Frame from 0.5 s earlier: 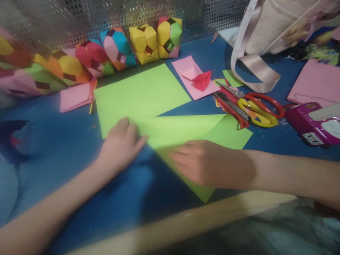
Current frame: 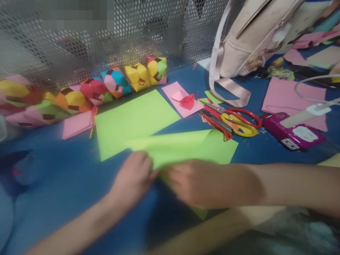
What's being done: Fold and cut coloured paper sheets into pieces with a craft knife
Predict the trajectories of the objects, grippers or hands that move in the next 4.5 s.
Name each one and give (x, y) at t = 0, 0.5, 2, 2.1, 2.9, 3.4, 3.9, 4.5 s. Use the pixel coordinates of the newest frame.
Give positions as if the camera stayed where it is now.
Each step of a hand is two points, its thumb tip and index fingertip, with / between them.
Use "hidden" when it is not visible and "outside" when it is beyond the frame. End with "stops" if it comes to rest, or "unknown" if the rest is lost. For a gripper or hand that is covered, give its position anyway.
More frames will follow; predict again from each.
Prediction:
folded lime green paper sheet: (189, 153) (187, 156) (185, 168) (185, 168) (182, 166) (182, 165) stops
left hand: (155, 166)/(150, 170) (159, 173)/(160, 174) (163, 174)/(159, 175) (163, 174)/(159, 175) (146, 158)/(146, 158) (146, 158)/(144, 151) (148, 158)/(146, 146) (148, 158)/(146, 147)
right hand: (181, 189)/(185, 193) (182, 195)/(172, 187) (138, 146)/(130, 149) (138, 146)/(131, 149) (136, 146)/(130, 149) (134, 147)/(127, 148) unknown

